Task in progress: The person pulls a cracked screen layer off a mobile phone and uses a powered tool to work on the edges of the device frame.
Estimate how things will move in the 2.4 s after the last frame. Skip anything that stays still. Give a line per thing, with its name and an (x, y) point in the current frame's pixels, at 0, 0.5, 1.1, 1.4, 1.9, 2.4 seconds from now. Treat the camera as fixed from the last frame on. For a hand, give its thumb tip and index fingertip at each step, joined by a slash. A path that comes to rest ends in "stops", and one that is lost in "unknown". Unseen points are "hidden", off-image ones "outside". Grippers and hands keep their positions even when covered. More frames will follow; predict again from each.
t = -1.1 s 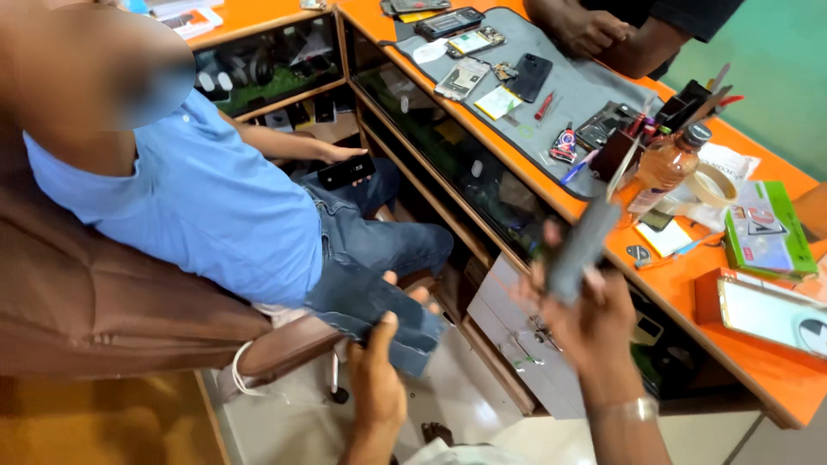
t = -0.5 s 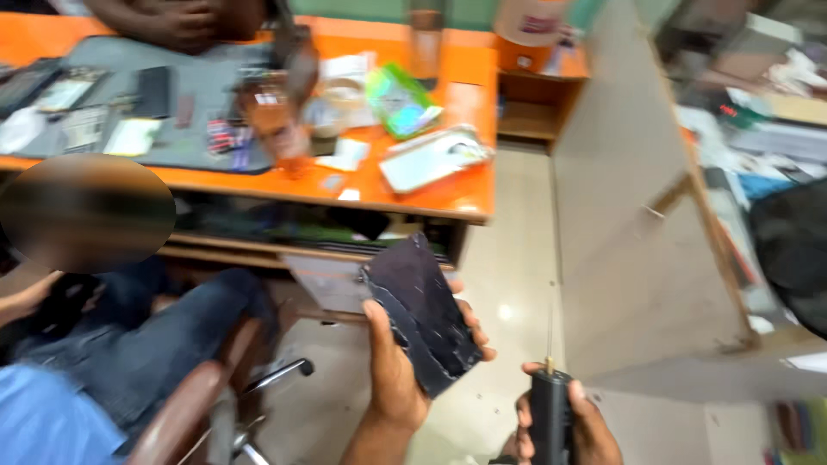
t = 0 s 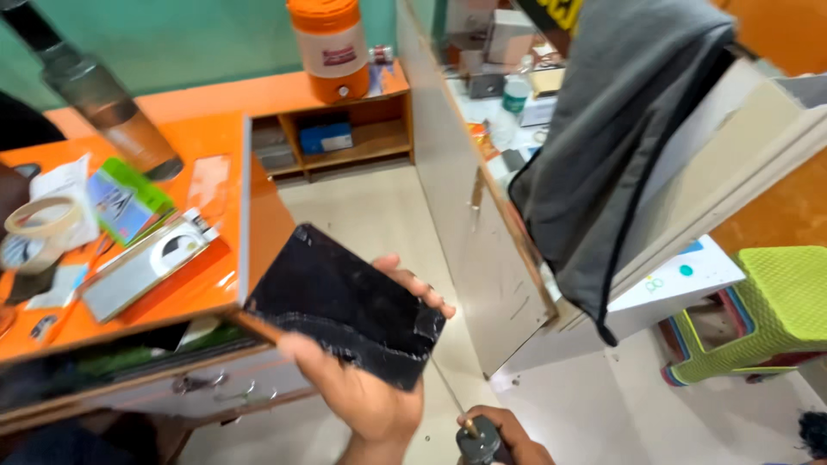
cracked black phone screen: (344, 306) (366, 359) (250, 360) (255, 337) (249, 354) (222, 376)
dark handheld rotary tool: (478, 442) (502, 424) (446, 401) (442, 394) (441, 398) (421, 416)
left hand: (278, 355)/(390, 263) outside/(401, 285) (197, 401)/(307, 282) (216, 329)/(302, 266) (204, 355)/(299, 274) outside/(283, 298)
right hand: (483, 446)/(475, 414) (512, 433)/(486, 393) (450, 409)/(434, 371) (443, 403)/(432, 366) (443, 413)/(432, 371) (421, 434)/(411, 387)

